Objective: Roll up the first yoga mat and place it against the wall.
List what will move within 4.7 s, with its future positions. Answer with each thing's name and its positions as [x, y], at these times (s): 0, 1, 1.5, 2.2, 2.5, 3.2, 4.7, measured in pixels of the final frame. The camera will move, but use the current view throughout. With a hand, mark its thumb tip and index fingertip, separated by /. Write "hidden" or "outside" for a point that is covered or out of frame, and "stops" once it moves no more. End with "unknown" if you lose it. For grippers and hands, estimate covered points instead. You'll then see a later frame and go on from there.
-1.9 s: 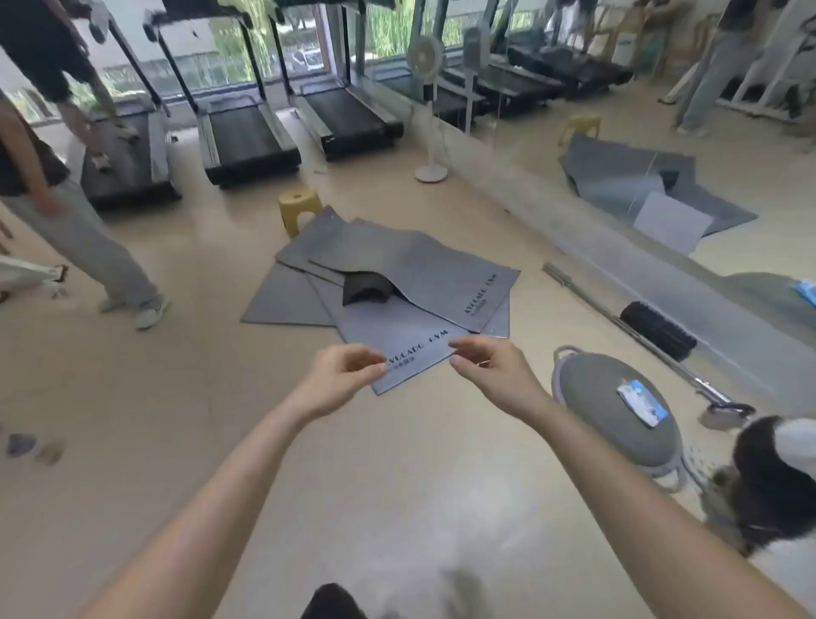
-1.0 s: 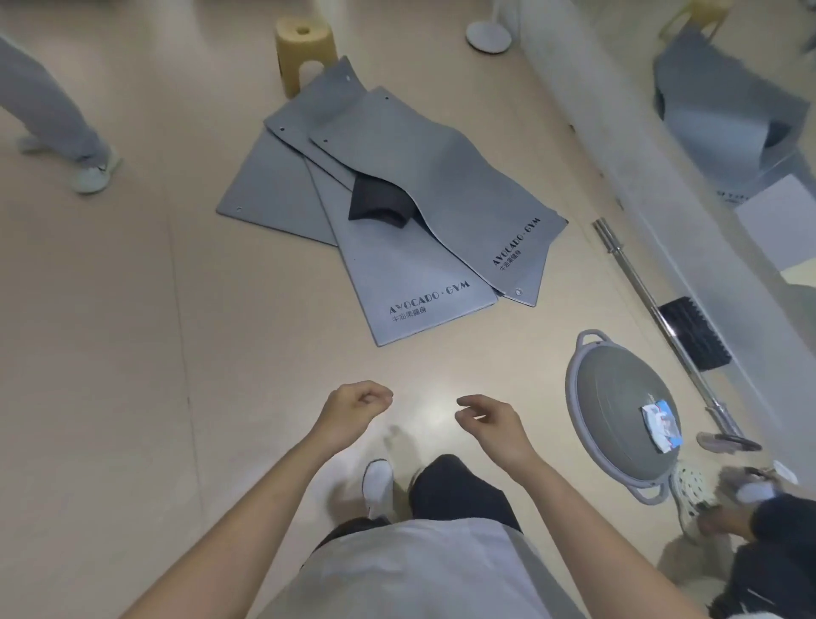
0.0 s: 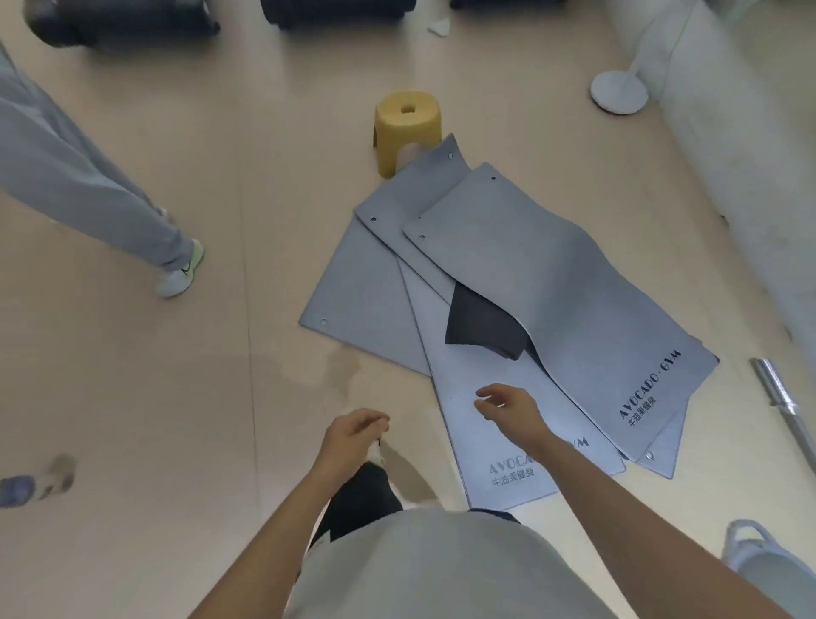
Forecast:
gray yoga mat with black underside: [558, 296] [558, 296] [558, 296] [558, 296] [558, 296] [486, 225] [501, 164]
left hand: [383, 426]/[392, 425] [330, 46]/[335, 54] outside [451, 41]/[450, 45] [466, 103]/[463, 109] [446, 185]/[454, 197] [467, 157]/[483, 162]
right hand: [478, 401]/[477, 395] [386, 96]/[388, 100] [377, 43]/[382, 47] [436, 73]/[437, 84] [454, 119]/[449, 131] [426, 197]/[434, 209] [470, 173]/[454, 176]

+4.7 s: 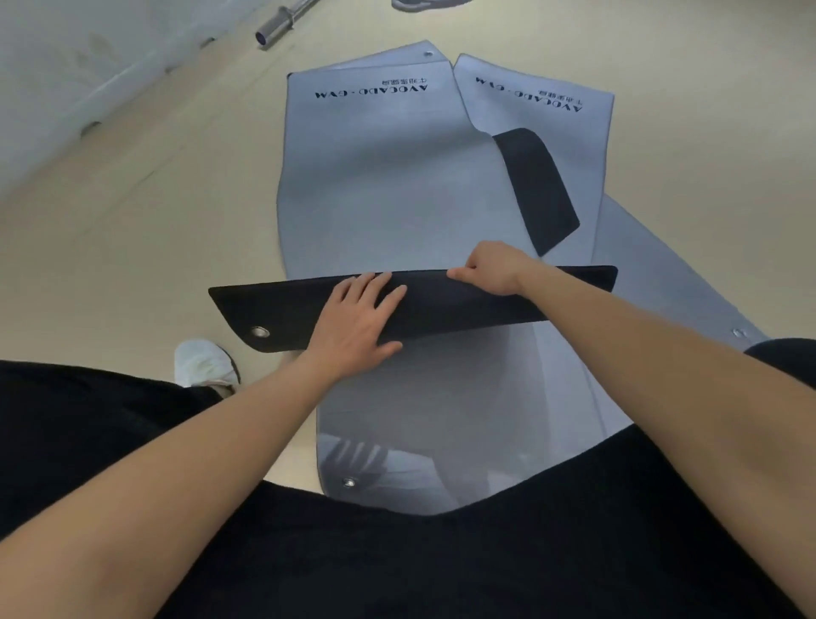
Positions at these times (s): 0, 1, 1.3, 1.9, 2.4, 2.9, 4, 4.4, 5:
gray yoga mat with black underside: [395, 211] [399, 244] [399, 264] [399, 277] [395, 273] [398, 255] [394, 308] [396, 313] [388, 282]
left hand: [400, 341]/[394, 283] [396, 363]/[394, 305] [398, 355]/[379, 310] [396, 304]/[362, 305] [393, 271]/[377, 266] [403, 294]/[384, 254] [399, 367]/[381, 347] [403, 389]/[388, 331] [392, 306]/[373, 281]
right hand: [449, 269]/[486, 288] [440, 358]/[446, 307] [443, 350]/[448, 320] [429, 290]/[448, 278] [426, 306]/[435, 270] [420, 264]/[428, 243] [438, 360]/[448, 344] [428, 325]/[441, 306] [426, 329]/[427, 287]

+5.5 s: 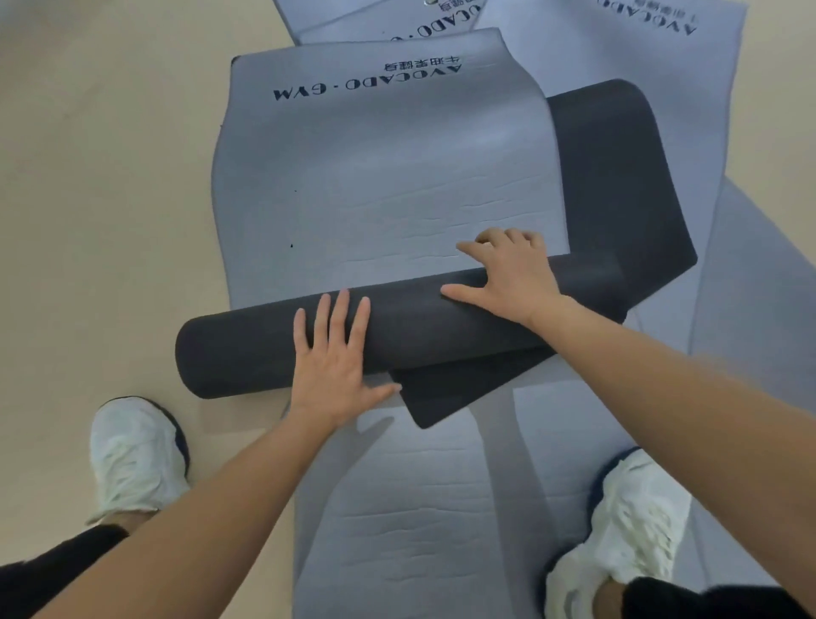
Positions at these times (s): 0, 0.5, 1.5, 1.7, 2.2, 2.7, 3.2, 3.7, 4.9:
gray yoga mat with black underside: [398, 262] [392, 230] [403, 254] [417, 304] [429, 390] [424, 368] [420, 335] [420, 290] [440, 425]
left hand: [400, 386]/[359, 302] [393, 298]/[361, 234] [382, 344]/[368, 272] [397, 414]/[384, 335] [416, 522]/[408, 428] [413, 381]/[381, 355] [406, 413]/[384, 359] [408, 362]/[382, 271] [409, 494]/[395, 406]
right hand: [443, 288]/[461, 249] [441, 320]/[447, 240] [448, 326]/[431, 255] [470, 392]/[450, 320] [496, 490]/[471, 417] [460, 484]/[473, 400] [446, 373]/[459, 312] [456, 333]/[482, 269] [506, 478]/[487, 392]

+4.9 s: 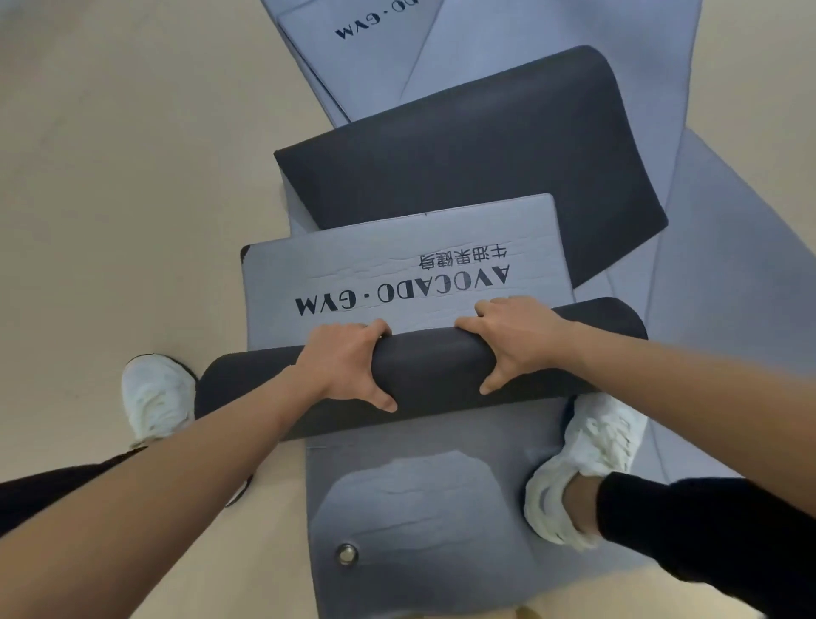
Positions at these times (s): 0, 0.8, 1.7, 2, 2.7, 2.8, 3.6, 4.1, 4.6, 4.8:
gray yoga mat with black underside: [423, 355] [412, 310] [397, 237] [390, 221] [360, 245] [353, 256] [245, 300] [220, 261] outside outside
left hand: [399, 409]/[384, 343] [387, 296]/[368, 270] [446, 258]/[440, 203] [458, 241]/[443, 175] [483, 305]/[455, 241] [494, 330]/[450, 261] [286, 392]/[196, 319] [157, 325]/[101, 273] outside outside
right hand: [481, 393]/[465, 326] [442, 347]/[441, 281] [475, 236]/[486, 175] [543, 214]/[597, 159] [520, 273]/[555, 218] [516, 294]/[547, 238] [313, 394]/[312, 275] [279, 311]/[301, 209] outside outside

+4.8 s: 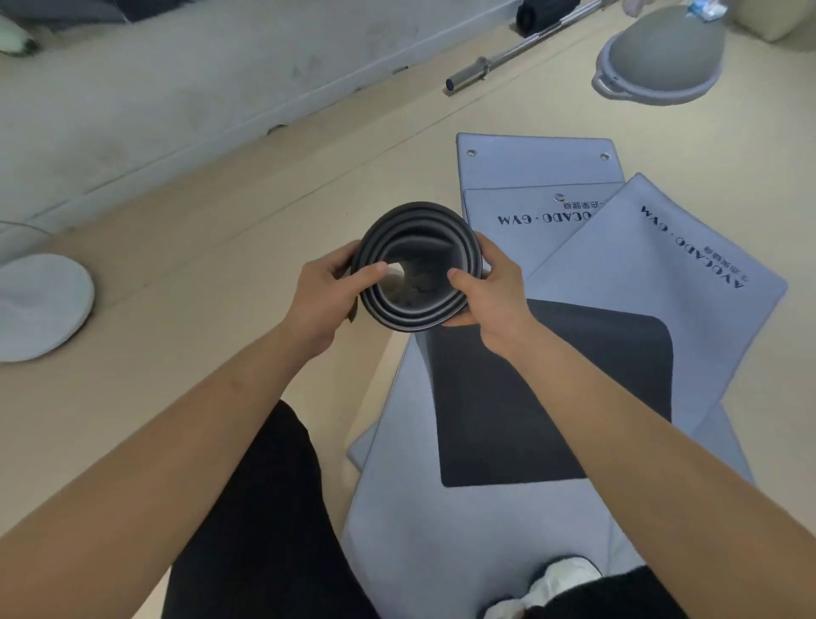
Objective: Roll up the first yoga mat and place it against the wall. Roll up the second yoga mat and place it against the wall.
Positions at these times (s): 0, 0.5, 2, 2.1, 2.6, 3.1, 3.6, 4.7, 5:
gray yoga mat with black underside: [418, 267] [404, 357] [143, 213] [136, 213] [93, 223] [109, 218] stops
left hand: [383, 269]/[382, 248] [8, 151]/[30, 68] outside outside outside outside outside unknown
right hand: [450, 274]/[456, 233] [231, 94]/[256, 13] outside outside outside outside outside unknown

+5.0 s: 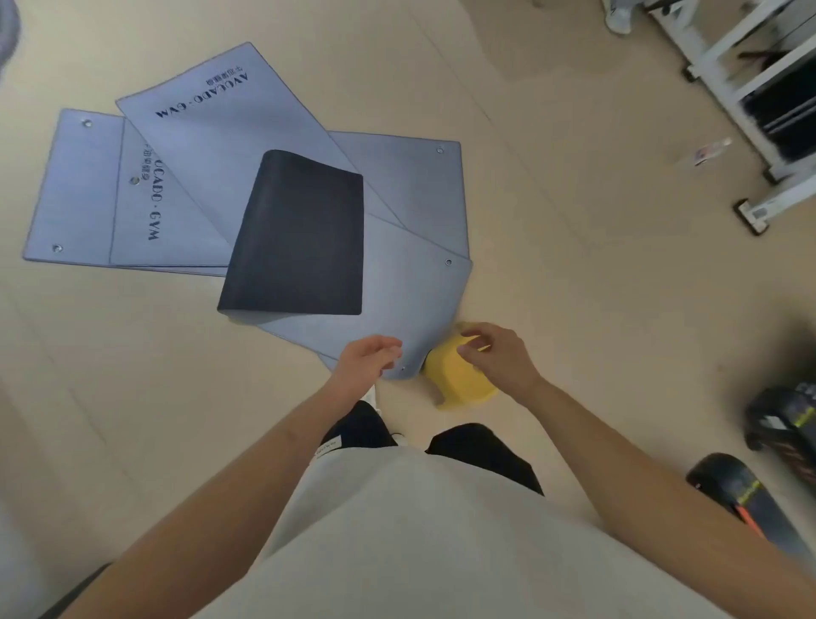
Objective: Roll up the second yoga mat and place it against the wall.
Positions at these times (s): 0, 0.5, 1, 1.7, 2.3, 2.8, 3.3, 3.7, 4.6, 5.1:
gray yoga mat with black underside: [331, 262] [331, 262] [331, 262] [331, 262] [356, 291] [331, 266] [370, 301] [373, 305] [393, 326] [388, 321]
left hand: [394, 351]/[403, 347] [397, 270]/[401, 269] [450, 273]/[447, 274] [464, 320]/[455, 320] [440, 335]/[433, 341] [428, 328]/[423, 339] [456, 361]/[454, 372] [456, 363]/[441, 354] [463, 363]/[444, 361] [452, 363]/[430, 362]
right hand: [458, 347]/[461, 335] [499, 251]/[497, 244] [507, 206]/[498, 204] [475, 301]/[466, 293] [458, 317]/[449, 308] [443, 299]/[450, 294] [466, 330]/[481, 321] [455, 328]/[468, 322] [475, 349]/[452, 333] [456, 343]/[451, 330]

